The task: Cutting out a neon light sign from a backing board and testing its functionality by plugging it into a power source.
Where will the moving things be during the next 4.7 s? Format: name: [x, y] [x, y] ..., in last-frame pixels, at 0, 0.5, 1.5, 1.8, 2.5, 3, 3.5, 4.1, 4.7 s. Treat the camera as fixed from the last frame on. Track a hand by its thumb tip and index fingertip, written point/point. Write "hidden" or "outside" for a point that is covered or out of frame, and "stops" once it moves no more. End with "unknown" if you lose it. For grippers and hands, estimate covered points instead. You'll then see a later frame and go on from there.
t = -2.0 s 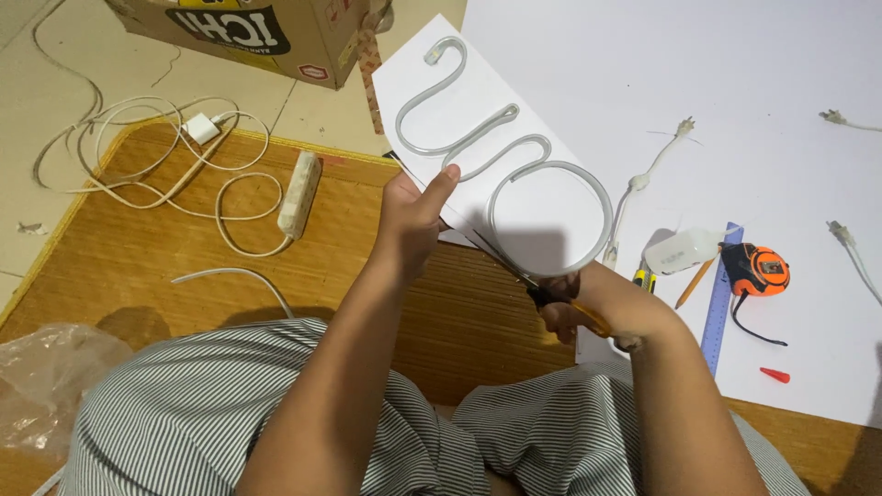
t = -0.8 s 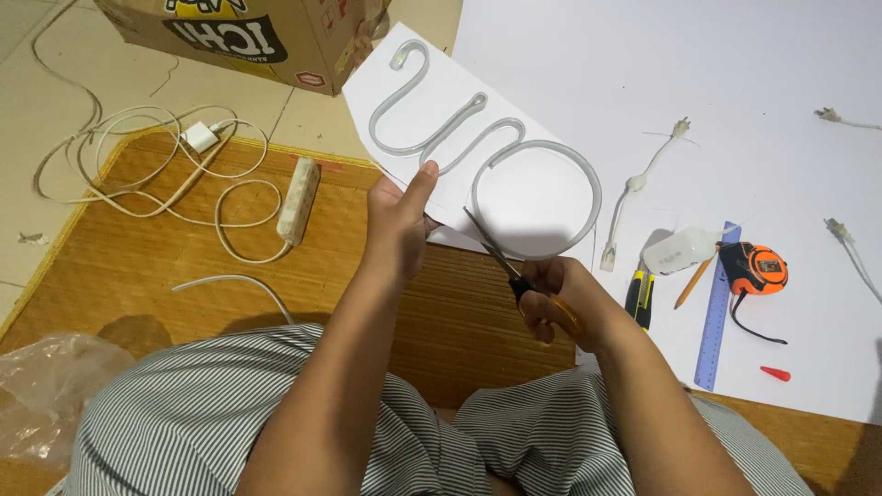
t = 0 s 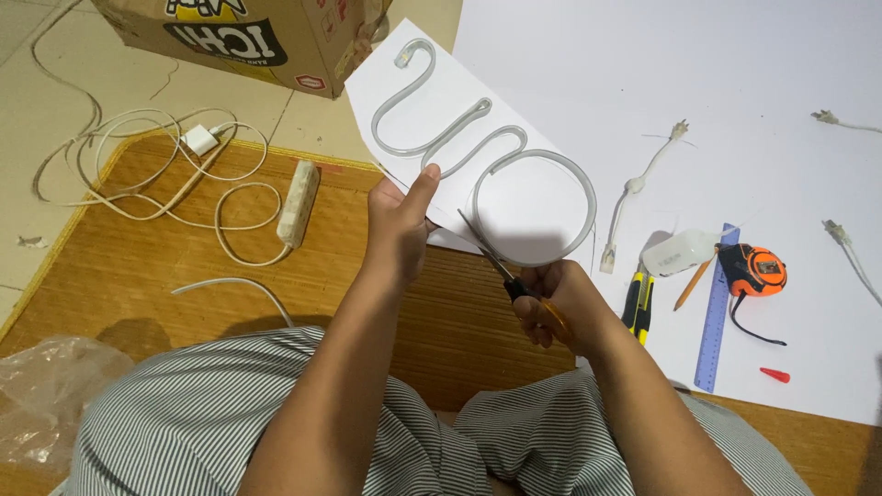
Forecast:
neon tube sign on white backing board: [469, 150] [479, 156] [477, 167] [478, 167] [503, 200] [568, 198] [518, 290] [511, 308] [442, 211]
scissors with orange and black handles: [514, 285] [513, 286] [516, 288] [511, 286] [605, 250] [692, 235] [623, 242] [622, 242] [614, 245]
thin white offcut strip: hidden hidden hidden hidden hidden hidden [577, 300] [574, 314] [578, 240]
left hand: [430, 170]/[432, 170] [442, 173]/[446, 178] [440, 188]/[443, 204] [440, 185]/[443, 202] [513, 217]/[518, 236] [392, 189]/[487, 224] [505, 251]/[498, 252] [503, 248]/[504, 257] [426, 203]/[399, 195]
right hand: [516, 299]/[523, 298] [509, 300]/[517, 303] [508, 304]/[522, 303] [505, 296]/[504, 309] [560, 242]/[581, 244] [649, 233]/[670, 235] [575, 248]/[593, 234] [581, 246]/[587, 236] [581, 233]/[606, 227]

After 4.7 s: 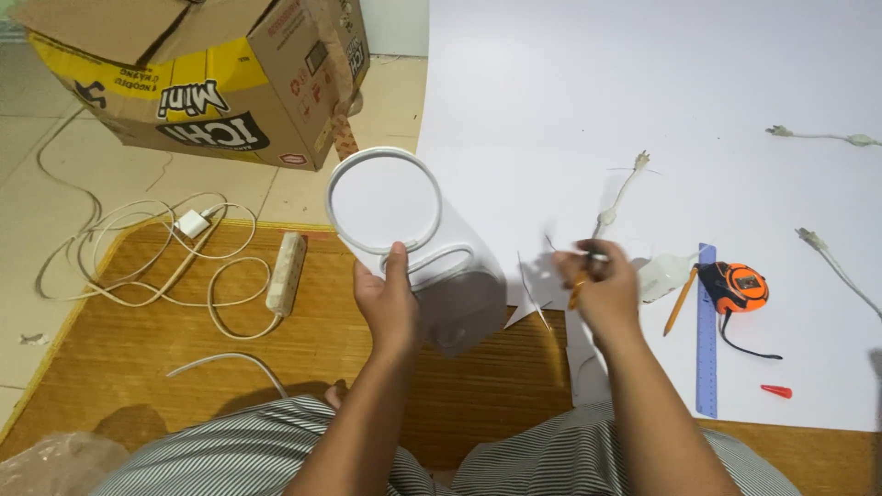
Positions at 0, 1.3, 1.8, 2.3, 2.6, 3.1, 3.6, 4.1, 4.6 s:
neon tube sign on white backing board: [418, 251] [473, 228] [359, 208] [429, 228] stops
scissors with orange and black handles: [590, 265] [599, 266] [519, 331] [517, 334] stops
left hand: [400, 247]/[376, 240] [433, 238]/[460, 242] [320, 221]/[329, 217] [397, 231]/[385, 217] [395, 232]/[382, 219] [403, 236]/[385, 225] [402, 232]/[385, 225] stops
right hand: [556, 256]/[581, 247] [572, 265]/[579, 264] [515, 372]/[503, 343] [506, 369]/[497, 345] [503, 366]/[497, 338] [503, 366]/[505, 334] [511, 365]/[508, 343] [506, 353]/[501, 342] [505, 356]/[501, 348]

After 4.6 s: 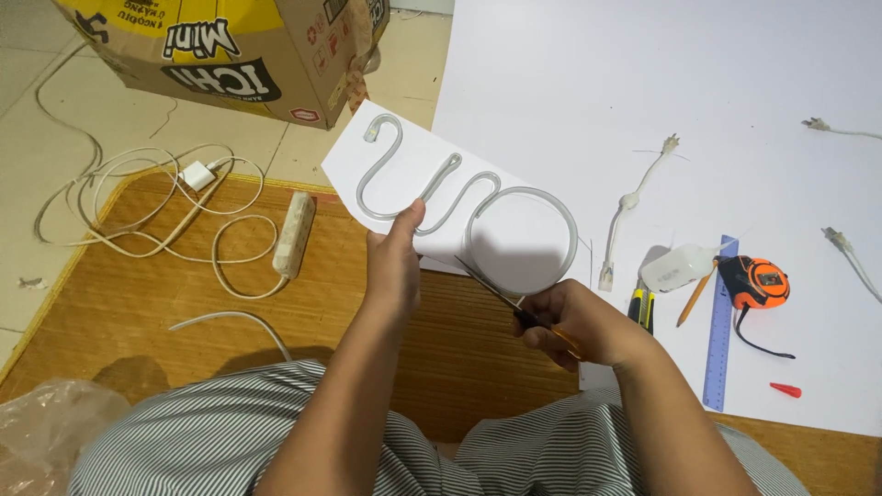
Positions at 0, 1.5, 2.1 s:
scissors with orange and black handles: [524, 316] [515, 306] [510, 304]
left hand: [420, 200]/[401, 192] [427, 209]/[413, 205] [424, 213]/[414, 207]
right hand: [517, 340]/[513, 331] [511, 319]/[506, 321] [511, 316]/[506, 332]

